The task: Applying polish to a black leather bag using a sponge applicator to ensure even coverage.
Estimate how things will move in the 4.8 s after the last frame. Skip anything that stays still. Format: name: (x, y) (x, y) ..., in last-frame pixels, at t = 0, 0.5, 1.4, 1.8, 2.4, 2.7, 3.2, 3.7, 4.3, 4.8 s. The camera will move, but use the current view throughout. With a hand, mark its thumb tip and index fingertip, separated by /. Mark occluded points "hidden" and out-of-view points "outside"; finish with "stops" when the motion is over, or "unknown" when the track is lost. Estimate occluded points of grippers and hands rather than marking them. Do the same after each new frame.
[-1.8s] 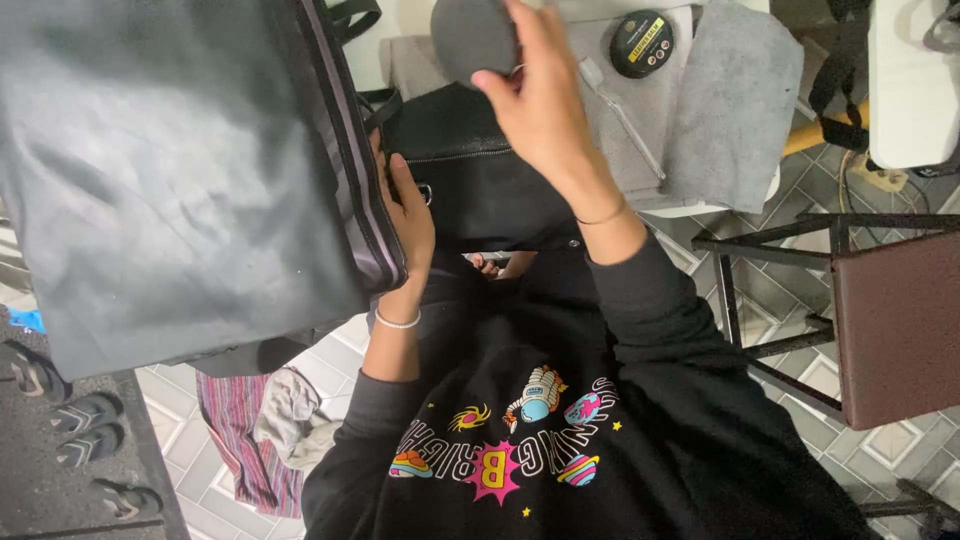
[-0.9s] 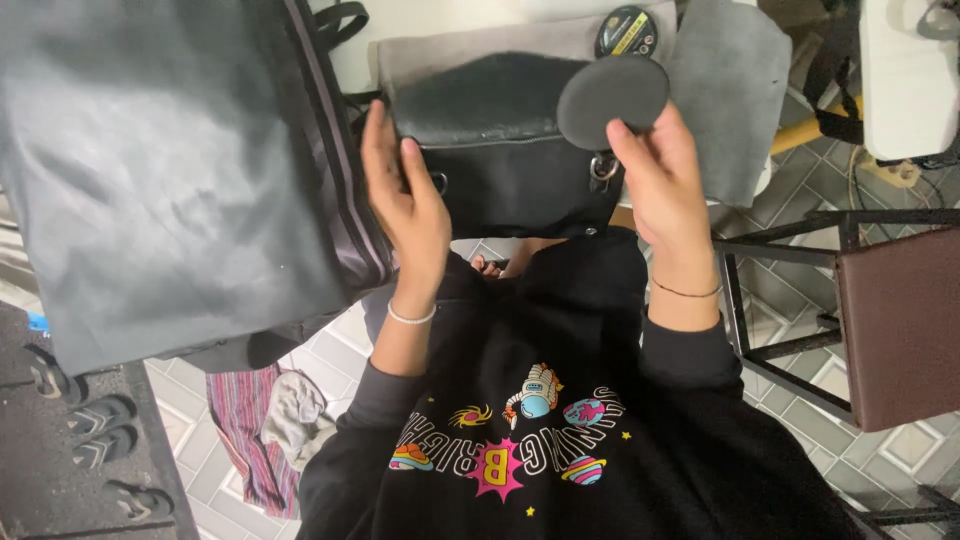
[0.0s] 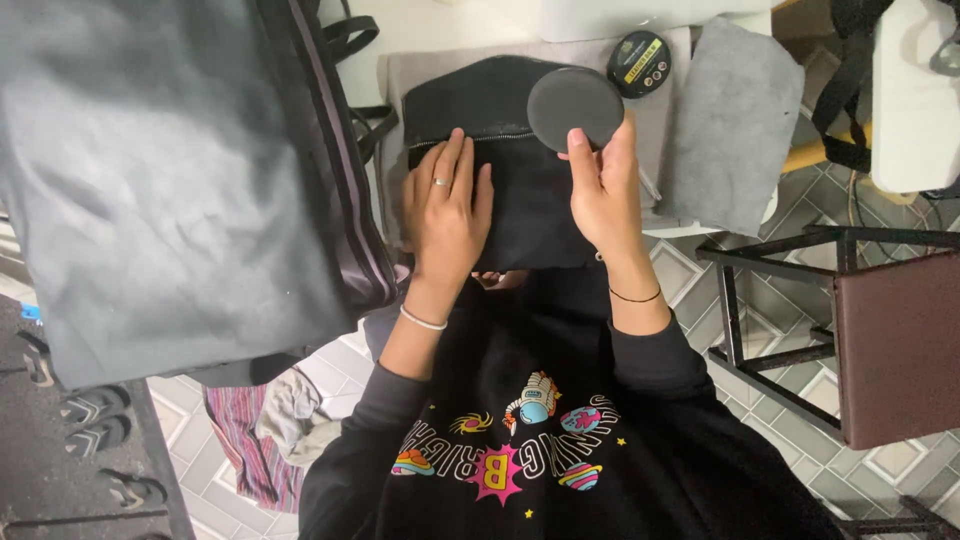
round dark gray sponge applicator: (574, 110) (574, 109) (762, 139) (732, 149) stops
small black polish jar: (639, 67) (639, 67) (639, 67) (644, 66) (620, 234) (552, 296) (529, 303) (516, 325) (522, 310) (519, 311)
black jar lid with yellow label: (641, 63) (641, 63) (641, 63) (646, 62) (629, 229) (555, 295) (537, 301) (518, 326) (525, 310) (522, 310)
left hand: (486, 165)/(472, 144) (493, 161)/(471, 139) (611, 122)/(603, 69) (662, 85)/(617, 69) (638, 262)/(636, 191) (552, 332)/(531, 260) (495, 284)/(527, 260) (510, 262)/(537, 293) (501, 275)/(541, 291) (496, 265)/(522, 273)
right hand: (575, 132)/(589, 96) (579, 127)/(587, 98) (756, 158)/(773, 142) (725, 163)/(773, 139) (725, 188)/(770, 155) (545, 336)/(554, 256) (526, 331)/(532, 262) (494, 350)/(514, 295) (505, 343)/(524, 266) (508, 350)/(514, 266)

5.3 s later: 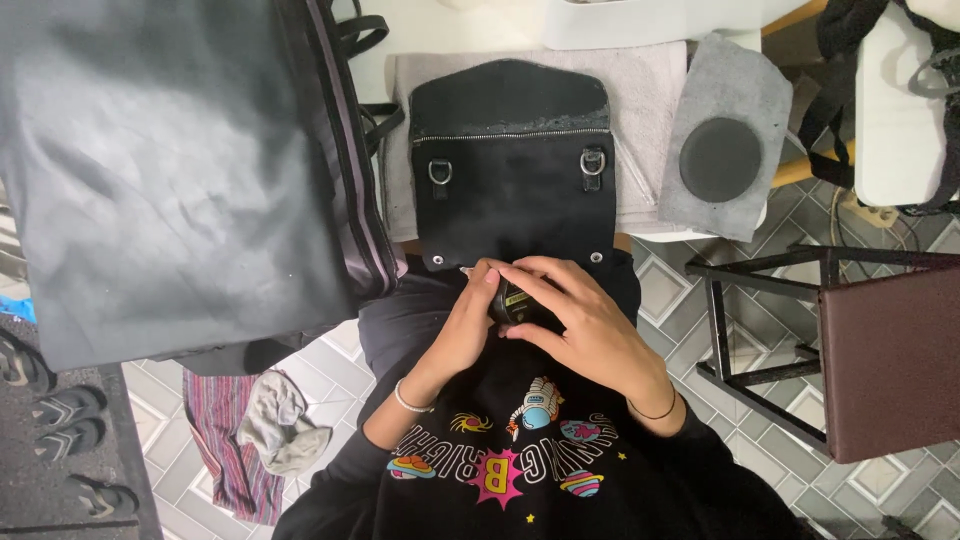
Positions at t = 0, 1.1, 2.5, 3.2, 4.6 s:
round dark gray sponge applicator: (720, 159) (720, 159) (707, 158) (752, 134) (662, 113)
small black polish jar: (513, 300) (527, 302) (653, 89) (675, 88) (650, 90)
black jar lid with yellow label: (518, 300) (653, 76) hidden hidden hidden
left hand: (487, 267)/(515, 273) (503, 294)/(540, 271) (655, 129)/(653, 62) (523, 156)/(509, 113) (646, 131)/(621, 48)
right hand: (507, 329)/(500, 268) (641, 111)/(658, 44) (747, 163)/(758, 150) (762, 141)/(793, 135) (696, 120)/(668, 107)

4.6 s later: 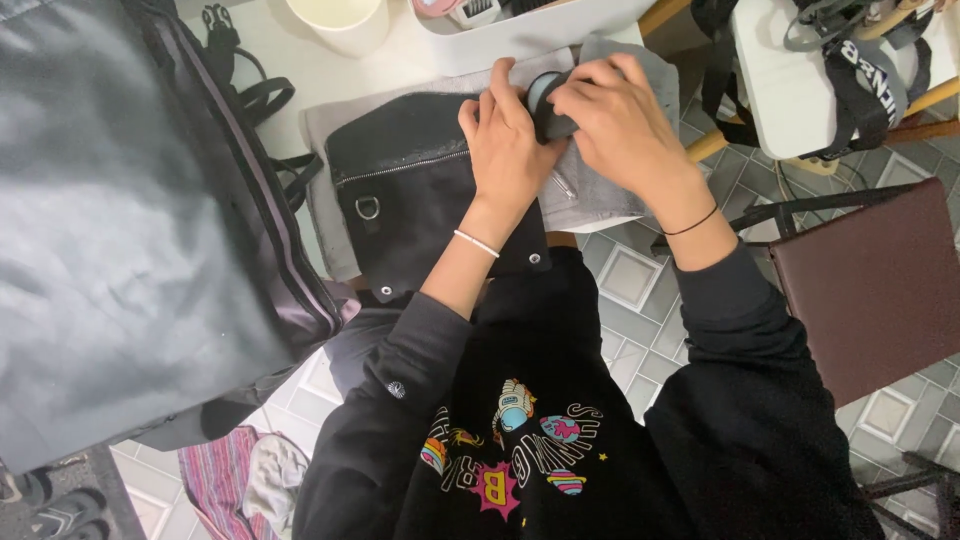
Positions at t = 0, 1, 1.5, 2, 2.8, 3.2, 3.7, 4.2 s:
round dark gray sponge applicator: (562, 116) (566, 116) (614, 90) (528, 199) (532, 199) (533, 201) (542, 200) (497, 192)
small black leather bag with D-rings: (430, 195) (430, 195) (430, 195) (430, 195) (430, 195) (430, 192) (454, 192) (460, 191)
left hand: (557, 134)/(510, 66) (552, 140)/(507, 63) (556, 134)/(511, 62) (367, 157)/(312, 141) (369, 182)/(308, 169) (373, 184)/(311, 160) (380, 215)/(379, 215) (380, 234)/(386, 225)
right hand: (593, 117)/(563, 110) (603, 122)/(573, 122) (612, 98)/(621, 72) (530, 200)/(533, 177) (538, 196)/(537, 177) (539, 198)/(535, 180) (550, 201)/(545, 178) (497, 193)/(489, 173)

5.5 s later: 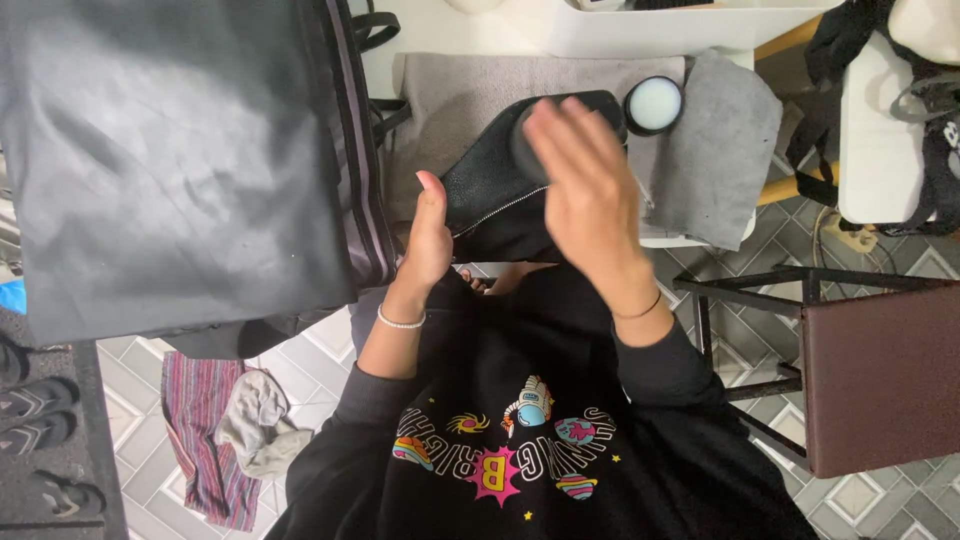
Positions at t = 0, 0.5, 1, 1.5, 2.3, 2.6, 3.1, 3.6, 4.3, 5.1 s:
round dark gray sponge applicator: (534, 143) (493, 166) (513, 150) (499, 154) (470, 198) (485, 174) (491, 181) (546, 131) (546, 132) (479, 166)
small black leather bag with D-rings: (518, 183) (533, 179) (525, 184) (522, 185) (540, 175) (533, 178) (538, 179) (526, 184) stops
left hand: (433, 184)/(446, 174) (422, 180)/(457, 163) (434, 177)/(457, 155) (432, 166)/(463, 148) (430, 159)/(454, 146) (419, 165)/(453, 148) (440, 157)/(468, 152) (425, 168)/(446, 159) (434, 143)/(460, 134) (412, 156)/(436, 150)
right hand: (564, 156)/(529, 124) (521, 181)/(477, 165) (544, 163)/(503, 124) (521, 162)/(484, 137) (507, 206)/(461, 191) (520, 183)/(484, 160) (510, 194)/(463, 172) (576, 149)/(540, 109) (571, 143)/(537, 111) (512, 174)/(473, 151)

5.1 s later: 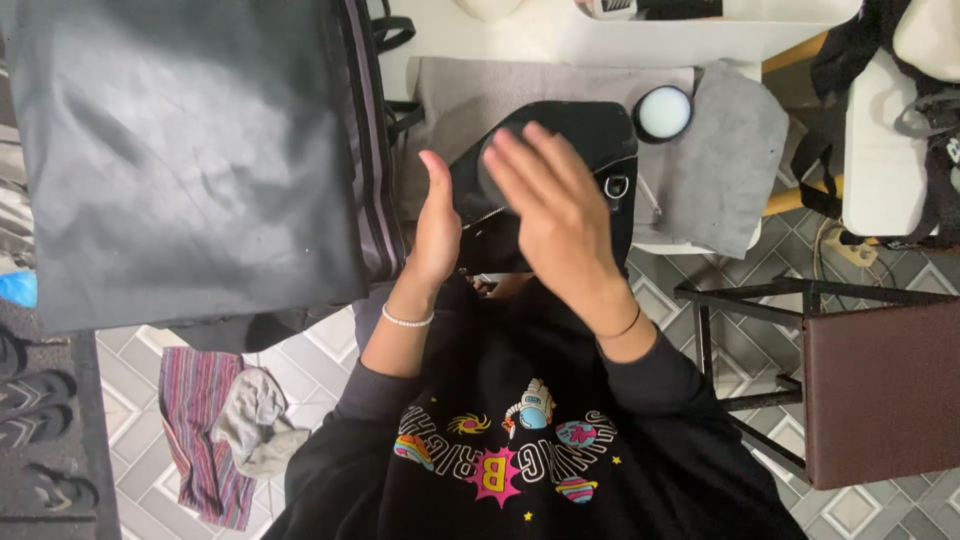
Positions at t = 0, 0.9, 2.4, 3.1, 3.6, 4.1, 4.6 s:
round dark gray sponge applicator: (495, 168) (510, 144) (480, 176) (482, 174) (492, 167) (520, 150) (539, 143)
left hand: (427, 157)/(448, 153) (523, 240)/(506, 161) (483, 189)/(497, 170) (487, 188)/(497, 172) (490, 187)/(502, 161) (495, 180)/(504, 151) (496, 180)/(497, 153)
right hand: (526, 177)/(489, 153) (537, 151)/(495, 124) (513, 171)/(456, 169) (513, 170)/(457, 165) (523, 168)/(466, 157) (550, 160)/(499, 143) (576, 159)/(523, 131)

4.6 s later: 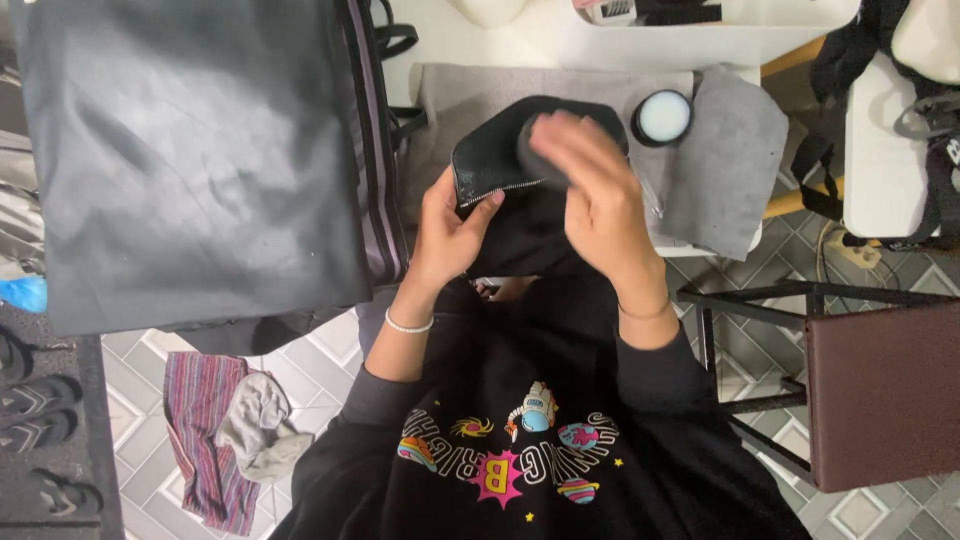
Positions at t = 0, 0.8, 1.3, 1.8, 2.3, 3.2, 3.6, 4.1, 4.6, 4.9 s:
round dark gray sponge applicator: (543, 150) (521, 170) (543, 163) (503, 191) (503, 178) (739, 106) (721, 117) (684, 102) (683, 119) (772, 107)
left hand: (500, 186)/(501, 159) (506, 187)/(508, 156) (506, 183)/(501, 154) (503, 187)/(503, 167) (503, 185)/(507, 168) (480, 170)/(417, 123) (602, 169)/(593, 106) (657, 144)/(648, 53) (658, 149)/(653, 72) (686, 156)/(663, 68)
right hand: (579, 165)/(527, 139) (551, 180)/(499, 154) (560, 178)/(532, 145) (520, 195)/(476, 187) (516, 186)/(473, 178) (744, 109)/(747, 84) (739, 136)/(723, 99) (695, 120)/(675, 111) (709, 137)/(689, 141) (774, 110)/(787, 79)

